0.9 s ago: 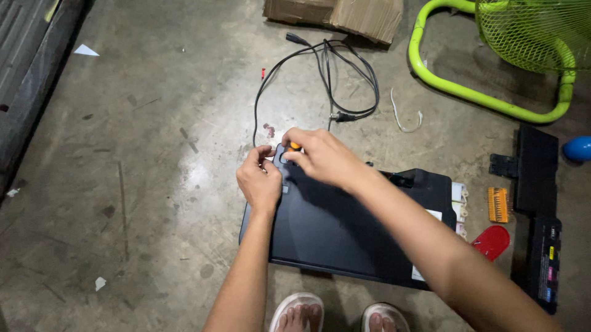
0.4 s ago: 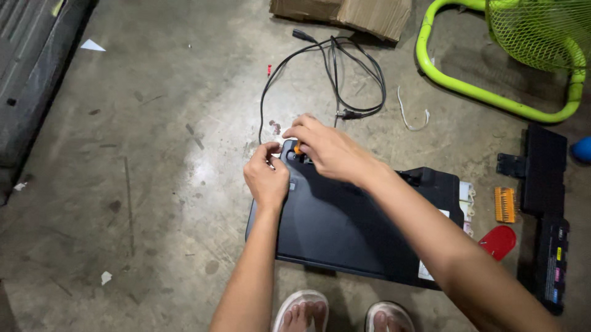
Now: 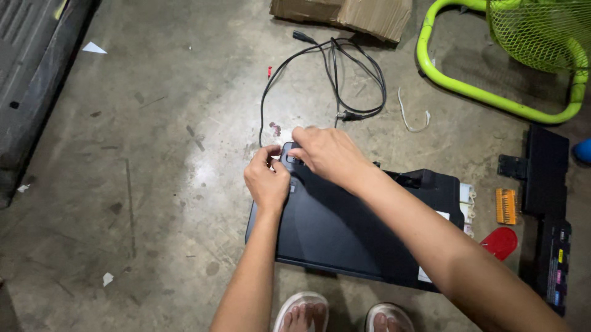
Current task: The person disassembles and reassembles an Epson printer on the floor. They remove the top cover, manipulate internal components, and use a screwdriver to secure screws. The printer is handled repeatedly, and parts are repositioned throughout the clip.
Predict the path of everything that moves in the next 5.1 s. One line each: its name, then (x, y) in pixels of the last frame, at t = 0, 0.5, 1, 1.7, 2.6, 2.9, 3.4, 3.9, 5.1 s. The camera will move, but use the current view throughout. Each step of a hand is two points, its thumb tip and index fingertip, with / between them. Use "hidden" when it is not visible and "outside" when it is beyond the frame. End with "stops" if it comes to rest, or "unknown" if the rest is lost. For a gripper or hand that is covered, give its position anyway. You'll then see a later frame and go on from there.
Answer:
orange and brown screwdriver: (300, 148) (303, 146) (297, 140) (297, 144) (292, 147) (288, 145) (374, 187) (511, 250) (492, 233)
left hand: (272, 160)/(277, 149) (274, 161)/(279, 147) (277, 164)/(284, 154) (283, 164)/(288, 157) (280, 164)/(281, 155) (284, 165)/(285, 160) (351, 209)/(345, 207) (450, 237)/(444, 225) (452, 235)/(454, 220)
right hand: (290, 154)/(303, 141) (295, 154)/(292, 139) (282, 150)/(306, 138) (282, 151)/(306, 147) (283, 153)/(301, 146) (281, 151)/(292, 135) (367, 190)/(383, 163) (519, 244)/(517, 243) (486, 234)/(490, 231)

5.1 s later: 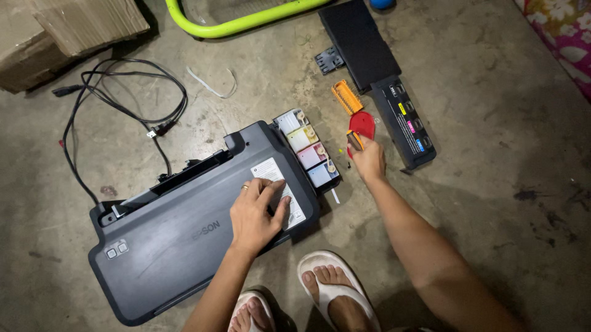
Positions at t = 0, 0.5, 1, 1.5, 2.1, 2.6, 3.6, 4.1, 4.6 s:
orange and brown screwdriver: (355, 140) (352, 139) (350, 148) (349, 131) (278, 137) (280, 130) (270, 117) (273, 114) (267, 125)
left hand: (288, 198)/(282, 184) (286, 199)/(281, 183) (288, 192)/(281, 175) (295, 170)/(289, 159) (259, 169)/(262, 170) (250, 158)/(251, 152) (243, 158)/(240, 150) stops
right hand: (350, 144)/(353, 139) (348, 147)/(352, 139) (346, 153)/(350, 146) (328, 144)/(332, 138) (274, 147)/(267, 141) (261, 141)/(260, 127) (254, 133)/(257, 124) (256, 128)/(258, 120) (254, 141)/(252, 128)

